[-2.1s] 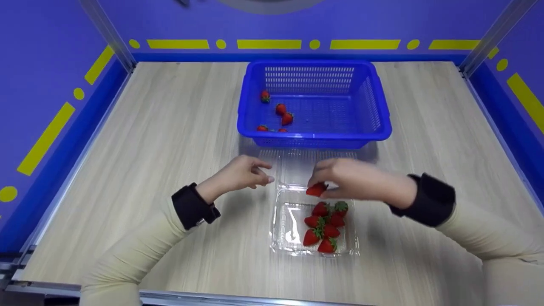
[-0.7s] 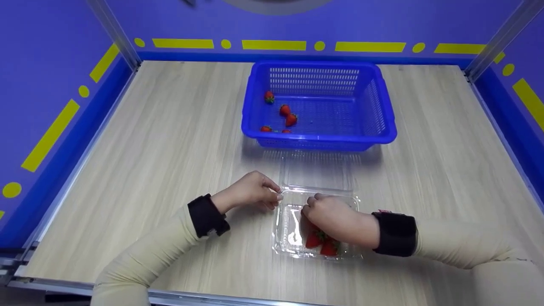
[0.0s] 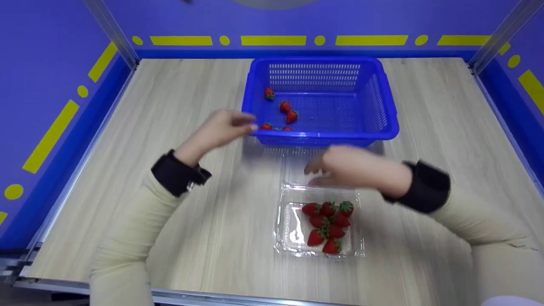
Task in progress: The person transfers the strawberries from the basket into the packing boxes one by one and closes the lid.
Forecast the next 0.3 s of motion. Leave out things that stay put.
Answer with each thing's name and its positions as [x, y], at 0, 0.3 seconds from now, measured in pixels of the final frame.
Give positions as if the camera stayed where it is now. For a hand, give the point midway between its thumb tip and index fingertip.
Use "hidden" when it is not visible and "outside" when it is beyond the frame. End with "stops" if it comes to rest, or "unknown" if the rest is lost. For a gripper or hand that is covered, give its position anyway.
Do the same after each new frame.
left hand: [259, 128] [248, 95]
right hand: [311, 183] [309, 129]

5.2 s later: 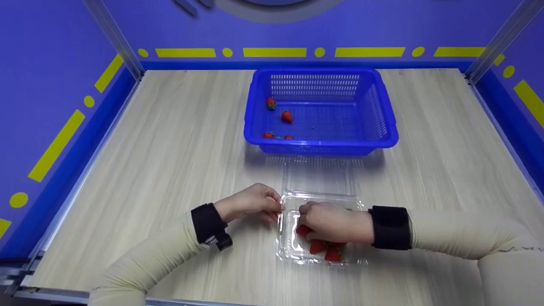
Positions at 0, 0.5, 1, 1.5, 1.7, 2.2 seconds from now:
left hand: [286, 214] [285, 212] [285, 212] [278, 192] [265, 151] [250, 102]
right hand: [309, 237] [309, 233] [309, 232] [307, 217] [306, 179] [305, 87]

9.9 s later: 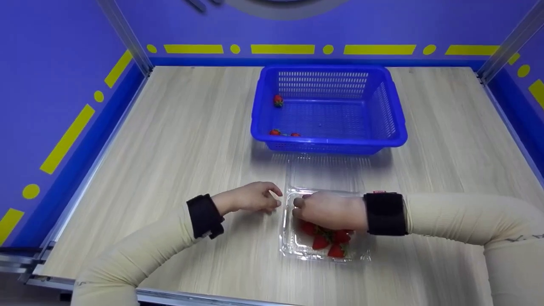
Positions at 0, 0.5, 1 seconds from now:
left hand: [284, 204] [263, 138] [255, 106]
right hand: [312, 219] [315, 213] [303, 136]

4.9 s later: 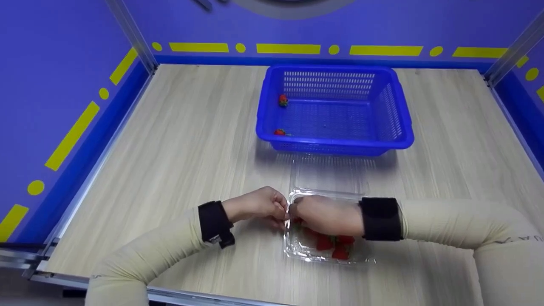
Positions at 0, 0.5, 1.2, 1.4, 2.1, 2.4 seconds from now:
left hand: [290, 222] [291, 222] [292, 221] [291, 218] [280, 181] [270, 118]
right hand: [304, 225] [305, 226] [306, 225] [307, 224] [309, 195] [311, 130]

